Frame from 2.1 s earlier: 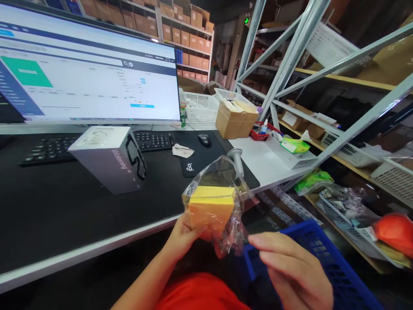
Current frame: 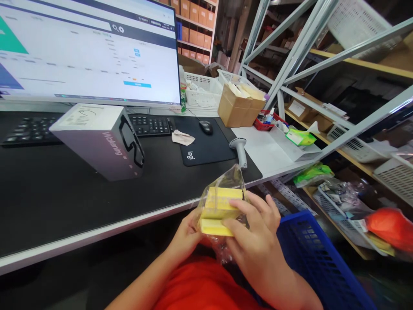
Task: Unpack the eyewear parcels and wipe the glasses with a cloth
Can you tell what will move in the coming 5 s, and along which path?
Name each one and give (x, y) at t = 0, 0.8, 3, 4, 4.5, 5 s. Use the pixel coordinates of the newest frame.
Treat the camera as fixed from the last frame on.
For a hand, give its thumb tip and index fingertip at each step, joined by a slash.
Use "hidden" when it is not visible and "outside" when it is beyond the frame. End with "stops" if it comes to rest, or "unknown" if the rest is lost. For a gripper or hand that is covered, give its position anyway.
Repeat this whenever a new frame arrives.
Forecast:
yellow sticker stack in clear plastic bag: (221, 211) (231, 229) (238, 235) (243, 230) (246, 238) (232, 233)
left hand: (215, 227)/(215, 210) (221, 238)/(223, 222) unknown
right hand: (227, 227)/(225, 228) (241, 224)/(238, 214) (244, 235)/(242, 239) (247, 221)/(247, 219) (269, 217)/(264, 217) (244, 263)/(236, 260)

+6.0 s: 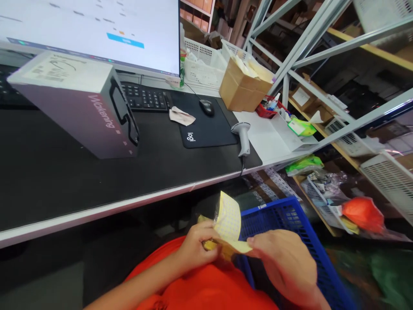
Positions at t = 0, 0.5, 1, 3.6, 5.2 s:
yellow sticker stack in clear plastic bag: (223, 228) (224, 235) (222, 213) hidden hidden
yellow sticker strip: (237, 245) (317, 225) (320, 280) (32, 222) hidden
left hand: (218, 245)/(223, 247) (226, 255)/(219, 251) (230, 223)/(227, 224) outside outside
right hand: (261, 249)/(248, 249) (310, 211)/(304, 214) (280, 224)/(275, 226) (65, 138)/(89, 130) unknown

